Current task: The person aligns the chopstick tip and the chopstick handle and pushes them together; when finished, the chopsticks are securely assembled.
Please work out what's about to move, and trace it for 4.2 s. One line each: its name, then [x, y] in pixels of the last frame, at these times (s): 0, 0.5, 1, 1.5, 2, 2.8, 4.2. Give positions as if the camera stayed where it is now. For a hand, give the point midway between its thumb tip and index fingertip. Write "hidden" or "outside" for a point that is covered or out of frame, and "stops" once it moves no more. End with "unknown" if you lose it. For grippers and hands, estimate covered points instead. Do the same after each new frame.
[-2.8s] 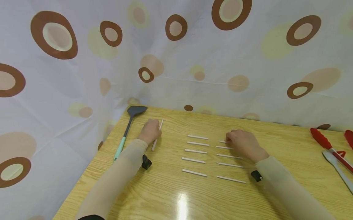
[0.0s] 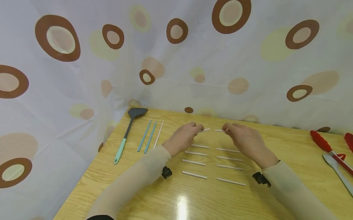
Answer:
white chopstick tip: [227, 131] [223, 131] [224, 131] [223, 131] [222, 132] [222, 132] [217, 130]
right hand: [226, 131] [224, 131] [225, 132] [225, 132] [225, 133] [226, 132] [218, 132]

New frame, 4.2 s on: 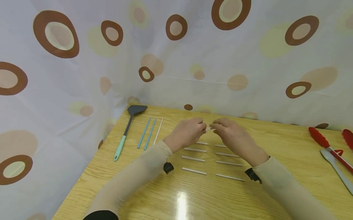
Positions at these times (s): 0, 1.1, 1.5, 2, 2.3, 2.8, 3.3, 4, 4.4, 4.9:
white chopstick handle: [199, 134] [166, 139] [166, 141] [163, 141] stops
white chopstick tip: [217, 127] [174, 122] [171, 124] [168, 124] stops
white chopstick handle: [199, 143] [199, 143] [199, 143] [199, 143] [199, 143] [199, 143] [199, 143] [198, 143] [198, 141] [196, 136]
white chopstick tip: [224, 146] [224, 146] [227, 147] [227, 147] [227, 147] [228, 146] [225, 134] stops
left hand: [207, 130] [175, 130] [173, 132] [171, 132] [170, 132] [170, 132] [183, 130] [199, 139] [198, 140] [196, 135]
right hand: [217, 129] [225, 143] [224, 144] [225, 146] [226, 145] [227, 145] [224, 134] stops

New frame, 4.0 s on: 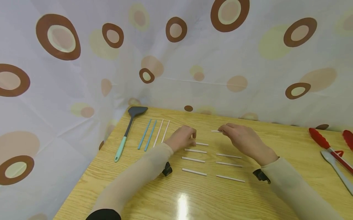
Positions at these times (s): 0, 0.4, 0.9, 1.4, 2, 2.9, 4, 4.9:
white chopstick handle: [197, 144] [198, 141] [196, 137] [196, 128] [200, 130] [201, 130] [202, 130] [201, 136]
left hand: [199, 140] [198, 141] [196, 136] [198, 129] [202, 130] [203, 130] [204, 130] [211, 136]

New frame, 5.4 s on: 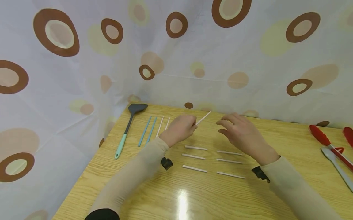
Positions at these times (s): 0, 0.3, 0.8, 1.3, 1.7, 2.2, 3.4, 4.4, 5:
white chopstick handle: [190, 129] [181, 133] [172, 140] [170, 141] [169, 140] [170, 141] [170, 139] stops
white chopstick tip: [204, 117] [194, 115] [179, 122] [176, 123] stops
white chopstick handle: [196, 148] [196, 148] [196, 148] [196, 148] [196, 148] [196, 148] [197, 147] [202, 129] [203, 128]
white chopstick tip: [229, 153] [229, 153] [229, 153] [227, 152] [228, 152] [229, 152] [226, 138] [223, 131] [223, 130]
left hand: [199, 127] [192, 126] [180, 127] [177, 128] [177, 127] [177, 128] [201, 146] [209, 129] [206, 129]
right hand: [221, 128] [223, 135] [225, 148] [225, 150] [227, 152] [229, 152] [226, 138] [224, 132] [225, 133]

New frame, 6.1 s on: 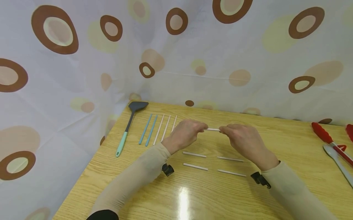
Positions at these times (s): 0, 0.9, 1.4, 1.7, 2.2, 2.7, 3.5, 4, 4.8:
white chopstick handle: [204, 129] [203, 132] [202, 134] [201, 135] [187, 135] [180, 139] [178, 140] [178, 140] [180, 133]
white chopstick tip: [222, 130] [222, 133] [221, 132] [218, 129] [202, 120] [186, 121] [183, 123] [184, 124] [185, 121]
white chopstick tip: [231, 159] [231, 159] [231, 159] [231, 159] [231, 159] [231, 159] [229, 159] [230, 159] [229, 148]
left hand: [206, 128] [206, 131] [213, 134] [210, 134] [199, 129] [187, 129] [186, 127] [187, 127] [201, 152]
right hand: [225, 131] [225, 133] [223, 133] [220, 132] [225, 142] [228, 157] [231, 158] [233, 158] [231, 147]

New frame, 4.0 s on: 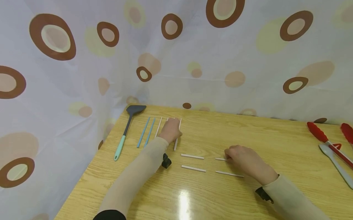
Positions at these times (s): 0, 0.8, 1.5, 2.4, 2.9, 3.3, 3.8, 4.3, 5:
white chopstick handle: [176, 142] [177, 135] hidden hidden hidden hidden hidden hidden hidden
white chopstick handle: [192, 156] [193, 157] [197, 141] [198, 130] [199, 130] stops
white chopstick tip: [227, 160] [225, 149] [227, 139] [223, 130] [220, 133] stops
left hand: [185, 129] [198, 154] [198, 141] [203, 130] stops
right hand: [230, 158] [228, 148] [230, 140] [225, 131] stops

